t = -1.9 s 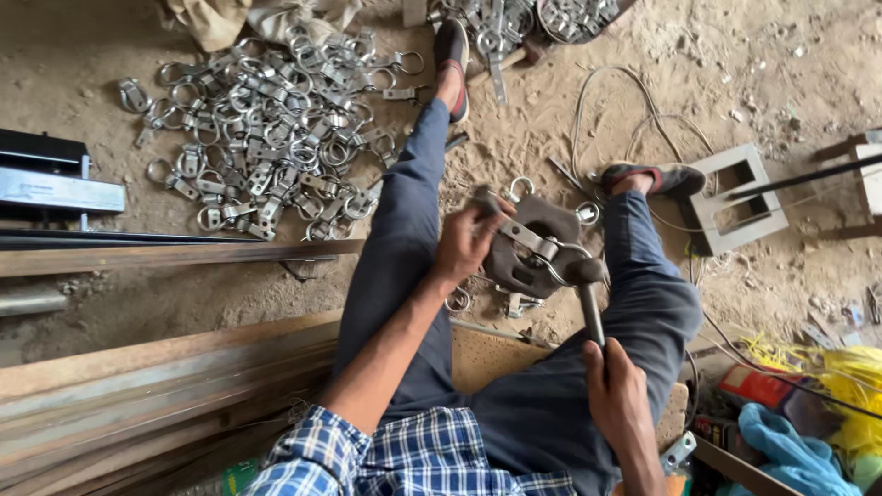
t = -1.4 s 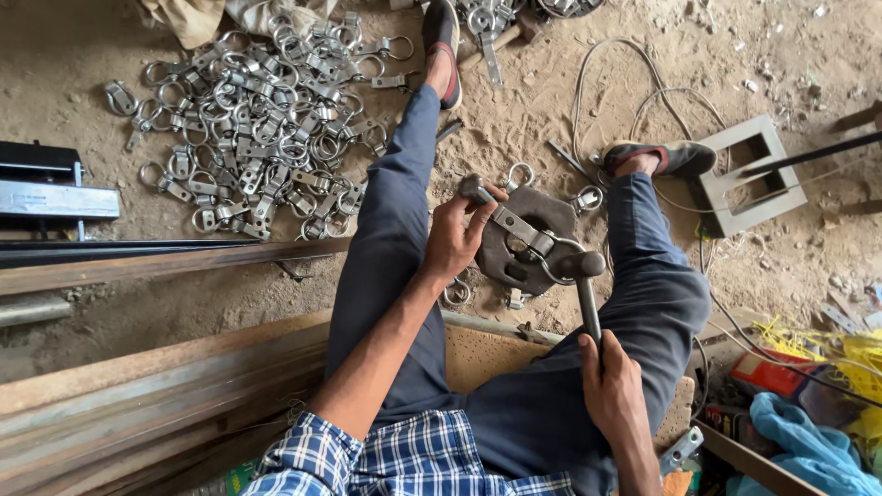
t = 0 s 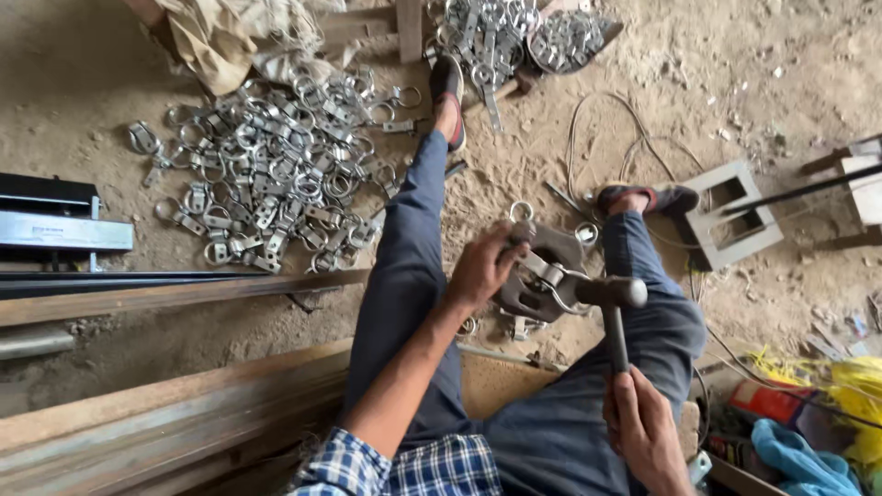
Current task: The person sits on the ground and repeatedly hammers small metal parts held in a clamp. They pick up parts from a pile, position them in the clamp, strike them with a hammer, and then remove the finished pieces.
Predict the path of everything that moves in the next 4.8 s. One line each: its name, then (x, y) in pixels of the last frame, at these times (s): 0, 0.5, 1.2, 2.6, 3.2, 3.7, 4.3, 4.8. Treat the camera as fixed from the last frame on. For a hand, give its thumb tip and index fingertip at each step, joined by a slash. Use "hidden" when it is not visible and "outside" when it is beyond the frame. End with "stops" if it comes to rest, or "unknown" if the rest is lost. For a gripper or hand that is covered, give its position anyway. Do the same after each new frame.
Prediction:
small sledge hammer: (616, 338) (633, 361) (632, 353) (642, 347) (642, 350) (639, 348) (633, 351) (635, 343)
dark steel bolt punch: (515, 238) (513, 371) (495, 394) stops
steel strap with ring: (550, 274) (550, 274) (550, 274) (554, 268) (559, 270) (551, 251) (549, 252) (568, 259)
left hand: (524, 245)/(519, 237) (513, 387)/(508, 372) (531, 342)/(519, 336) (498, 249)/(504, 242) (501, 253)/(507, 244) (486, 244)/(493, 246) (490, 245)/(491, 244) (516, 258)/(519, 249)
right hand: (624, 376)/(606, 398) (623, 392)/(620, 405) (622, 386)/(616, 396) (641, 379)/(622, 388) stops

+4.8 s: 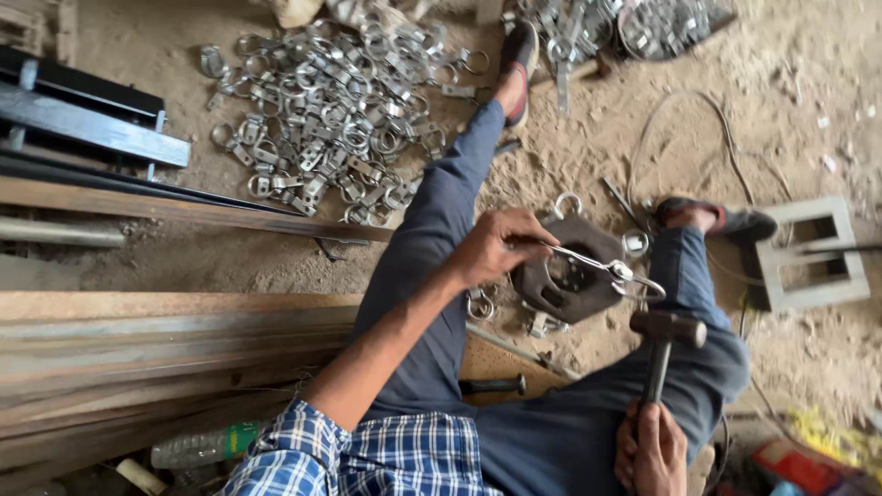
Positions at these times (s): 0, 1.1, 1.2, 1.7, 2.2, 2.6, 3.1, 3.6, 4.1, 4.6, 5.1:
small sledge hammer: (657, 375) (659, 384) (659, 384) (660, 383) (666, 374) (667, 375) (666, 381) (662, 380) (658, 398) (649, 397) (677, 361)
steel strap with ring: (606, 269) (598, 275) (598, 275) (593, 278) (587, 276) (586, 273) (575, 272) stops
left hand: (550, 254)/(556, 246) (533, 255)/(538, 247) (530, 256)/(536, 250) (527, 262)/(535, 256) (527, 263)/(534, 256) (535, 261)/(543, 244) (586, 180)/(607, 211) (598, 218)/(584, 249) (591, 228)/(594, 211) (589, 249)/(583, 242) (579, 264)/(587, 228)
right hand: (651, 405)/(628, 413) (660, 402)/(631, 413) (661, 401)/(631, 413) (658, 406)/(632, 419) (662, 404)/(635, 411) (661, 403)/(635, 414) (656, 414)/(633, 420) (659, 410)/(636, 416) (655, 413)/(630, 417) (659, 399)/(631, 407) (684, 356)/(660, 367)

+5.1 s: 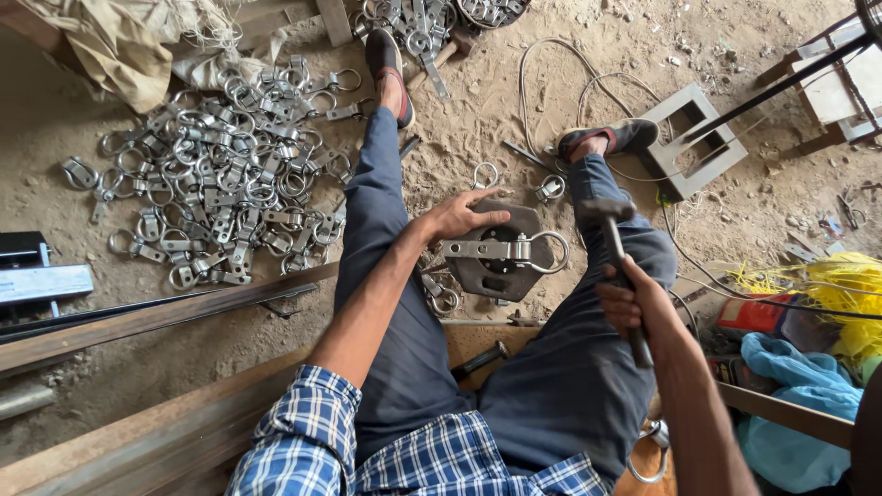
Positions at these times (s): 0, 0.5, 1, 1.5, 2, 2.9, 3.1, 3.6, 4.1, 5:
small sledge hammer: (620, 265) (632, 258) (543, 304) (545, 306) (536, 305) (554, 306) (595, 294) (658, 274) (651, 267) (566, 234)
hexagonal iron anvil block: (495, 251) (495, 251) (495, 251) (495, 251) (495, 251) (495, 251) (495, 251) (483, 234) (481, 242) (486, 237)
left hand: (505, 220)/(499, 186) (498, 202)/(494, 198) (495, 189)/(499, 190) (489, 190)/(487, 186) (476, 193)/(475, 192) (490, 190)/(483, 186) (432, 177)/(440, 171) (488, 284)/(438, 203) (488, 291)/(445, 215) (445, 269)/(434, 229)
right hand: (623, 258)/(609, 276) (643, 249)/(626, 266) (552, 295)/(536, 300) (552, 300)/(537, 306) (544, 301)/(533, 317) (565, 297)/(547, 310) (598, 303)/(573, 312) (655, 287)/(641, 299) (629, 276)/(637, 299) (553, 241)/(544, 237)

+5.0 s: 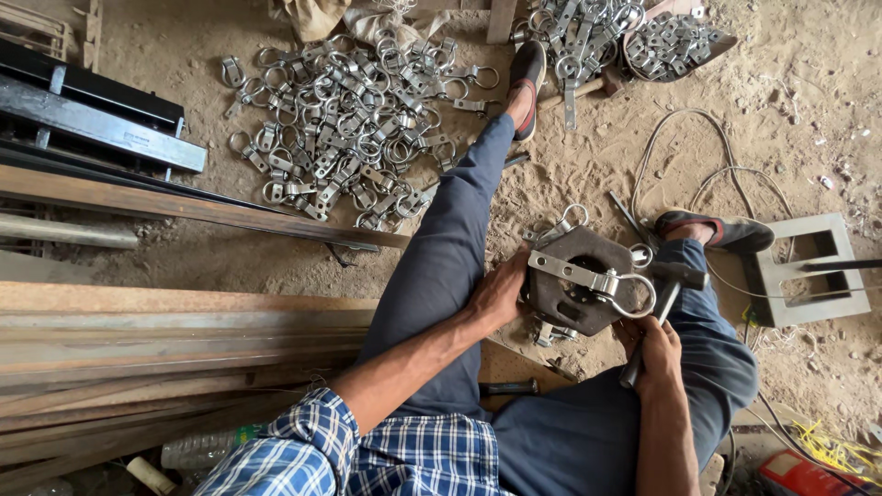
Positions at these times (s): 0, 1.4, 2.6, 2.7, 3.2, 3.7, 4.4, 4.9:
dark steel bolt punch: (509, 389) (509, 389) (509, 389) (509, 389) (509, 389) (509, 389) (531, 378) (538, 257)
steel strap with ring: (593, 280) (593, 280) (605, 280) (609, 274) (609, 244) (590, 274) stops
left hand: (523, 293)/(532, 250) (509, 277)/(525, 251) (534, 255)/(550, 247) (543, 255)/(552, 247) (543, 246)/(544, 238) (530, 246)/(535, 240) (517, 377)/(527, 366) (559, 276)/(560, 265)

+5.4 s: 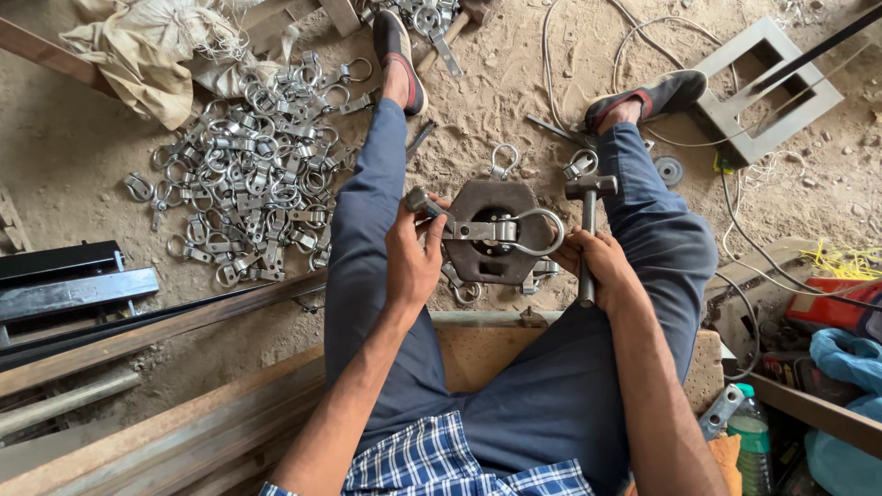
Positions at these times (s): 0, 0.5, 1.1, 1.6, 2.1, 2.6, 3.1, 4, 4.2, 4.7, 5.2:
small sledge hammer: (588, 227) (607, 213) (541, 300) (526, 274) (527, 259) (597, 323) (596, 316) (586, 320) (592, 318) (598, 320) (562, 330)
dark steel bolt punch: (426, 209) (466, 208) (461, 219) (461, 223) (460, 219) (457, 222) (463, 224) (390, 257) (405, 265) (423, 263) (447, 255)
steel strap with ring: (496, 231) (496, 231) (496, 231) (496, 231) (496, 231) (496, 231) (496, 231) (473, 241) (479, 241) (481, 238) (476, 245)
left hand: (444, 214)/(437, 201) (458, 224)/(453, 200) (456, 229)/(451, 203) (457, 232)/(452, 205) (456, 233)/(448, 208) (458, 238)/(449, 212) (462, 239)/(453, 213) (415, 264)/(413, 245) (428, 267)/(424, 248) (441, 257)/(440, 239) (451, 261)/(452, 236)
right hand: (574, 227)/(569, 236) (586, 219)/(585, 223) (527, 326)/(528, 315) (512, 334)/(524, 305) (512, 306)/(518, 307) (609, 354)/(586, 357) (606, 343)/(578, 343) (590, 335)/(571, 337) (596, 334)/(573, 336) (601, 334)/(578, 335) (554, 362)/(553, 355)

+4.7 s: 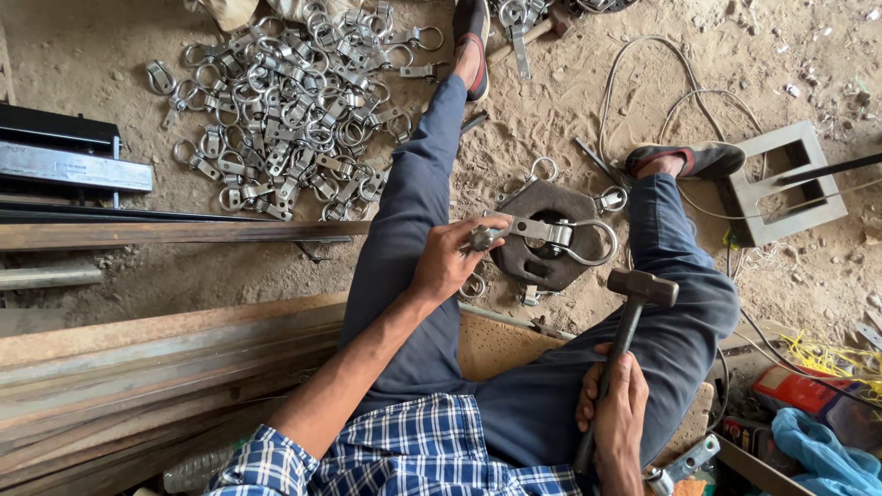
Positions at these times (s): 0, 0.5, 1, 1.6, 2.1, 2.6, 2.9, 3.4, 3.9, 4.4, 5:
small sledge hammer: (623, 342) (595, 340) (550, 287) (627, 351) (632, 354) (639, 346) (652, 329) (656, 342) (647, 342) (649, 341) (658, 332)
dark steel bolt punch: (480, 241) (504, 241) (500, 241) (483, 338) (482, 356) (481, 373) stops
steel strap with ring: (553, 233) (550, 237) (550, 237) (550, 237) (550, 237) (550, 237) (540, 230) (542, 244) (558, 236) (561, 246) (531, 262)
left hand: (496, 241)/(505, 223) (504, 247)/(515, 224) (517, 242)/(524, 223) (481, 347)/(485, 343) (470, 373)/(468, 360) (477, 217)/(476, 211) (487, 218)/(488, 215) (492, 227)/(500, 221) (488, 226)/(498, 216) (494, 234)/(498, 224) (500, 228)/(499, 211)
right hand: (625, 354)/(597, 351) (582, 367)/(577, 362) (544, 325)/(560, 318) (629, 369)/(602, 371) (630, 368)/(601, 358) (631, 366)/(598, 351) (652, 344)/(621, 329) (661, 358)/(630, 345) (654, 355)/(621, 342) (657, 350)/(621, 340) (663, 346)/(628, 338)

